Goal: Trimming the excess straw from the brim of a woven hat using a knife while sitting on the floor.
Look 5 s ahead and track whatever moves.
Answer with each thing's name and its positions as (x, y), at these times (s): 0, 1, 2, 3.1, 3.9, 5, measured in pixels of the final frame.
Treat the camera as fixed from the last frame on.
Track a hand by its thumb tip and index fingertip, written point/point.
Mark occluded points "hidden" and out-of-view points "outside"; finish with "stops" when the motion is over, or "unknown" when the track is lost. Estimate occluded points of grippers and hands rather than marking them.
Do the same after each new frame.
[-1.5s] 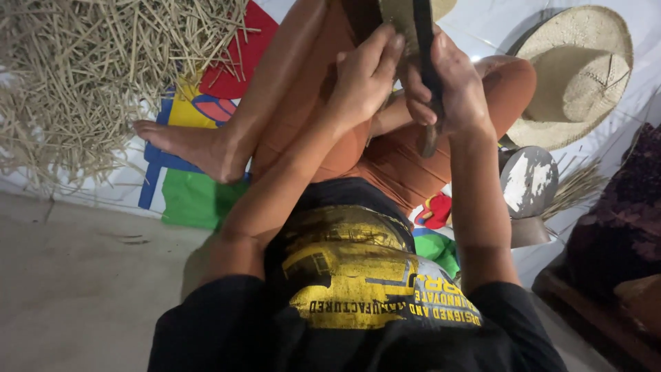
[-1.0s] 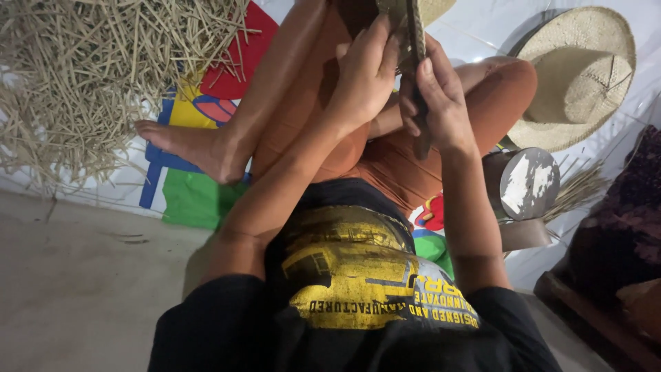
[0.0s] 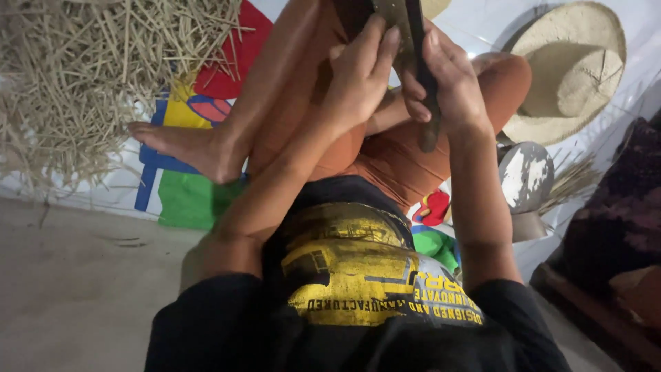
knife with wooden handle: (426, 88) (428, 106) (406, 106) (444, 84) (440, 66) (409, 110)
woven straw hat with smooth brim: (405, 19) (414, 25) (394, 20) (375, 30) (380, 36) (395, 19)
left hand: (396, 38)/(397, 28) (326, 16)/(346, 26) (374, 53)/(382, 45) (317, 57)/(343, 0) (381, 106)/(379, 105) (376, 88)/(374, 88)
right hand: (433, 32)/(401, 12) (433, 63)/(418, 31) (404, 72)/(396, 39) (449, 96)/(440, 90) (454, 78)/(445, 51) (423, 127)/(410, 91)

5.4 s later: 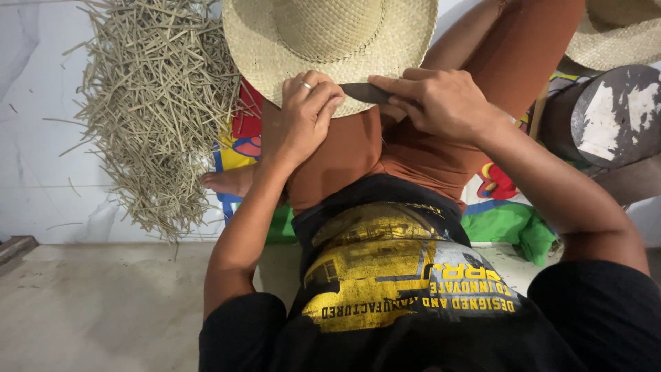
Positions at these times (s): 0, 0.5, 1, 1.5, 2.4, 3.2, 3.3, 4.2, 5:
knife with wooden handle: (384, 95) (380, 99) (375, 98) (422, 21) outside outside outside outside outside
woven straw hat with smooth brim: (328, 29) (326, 32) (325, 27) (283, 10) outside outside outside outside outside
left hand: (342, 97)/(341, 100) (307, 66)/(309, 67) (251, 99)/(249, 84) (216, 33)/(204, 12) (304, 24)/(300, 21) (308, 25)/(308, 17) (308, 24)/(306, 17) (298, 23)/(293, 18) outside
right hand: (404, 104)/(375, 76) (396, 102)/(370, 83) (388, 108)/(368, 80) (434, 36)/outside outside outside outside outside outside

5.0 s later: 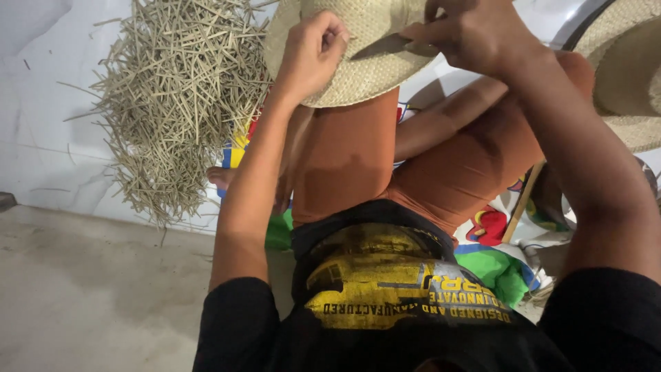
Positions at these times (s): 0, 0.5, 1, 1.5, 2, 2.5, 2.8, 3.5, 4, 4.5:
knife with wooden handle: (403, 40) (400, 34) (395, 35) (392, 37) (402, 27) (403, 26) outside outside outside outside
woven straw hat with smooth brim: (351, 31) (344, 28) (334, 28) (347, 31) (345, 29) (339, 16) (326, 5) (117, 37) outside outside
left hand: (343, 40)/(342, 40) (345, 49)/(344, 47) (342, 52)/(344, 54) (340, 52)/(343, 52) (217, 50)/(215, 42) (284, 53)/(283, 39) (273, 60)/(242, 20) (35, 97)/outside (309, 10)/outside outside
right hand: (439, 36)/(411, 35) (407, 45)/(386, 32) (394, 49)/(375, 36) (391, 43)/(373, 34) (394, 42)/(380, 27) (404, 38)/(381, 27) outside (514, 20)/outside outside/(624, 1) outside

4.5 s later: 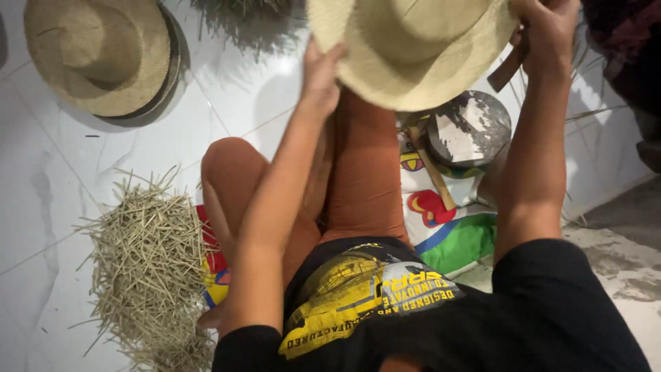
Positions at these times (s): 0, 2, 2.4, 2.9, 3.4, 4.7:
knife with wooden handle: (512, 60) hidden (273, 126) (361, 46) (370, 71) (291, 184)
woven straw hat with fringed brim: hidden hidden (209, 127) (231, 116) (273, 135) (259, 145)
left hand: (342, 50)/(334, 26) (299, 193)/(305, 182) (209, 202)/(214, 190) (159, 191)/(163, 173) (214, 217)/(212, 209) (213, 174)/(198, 166)

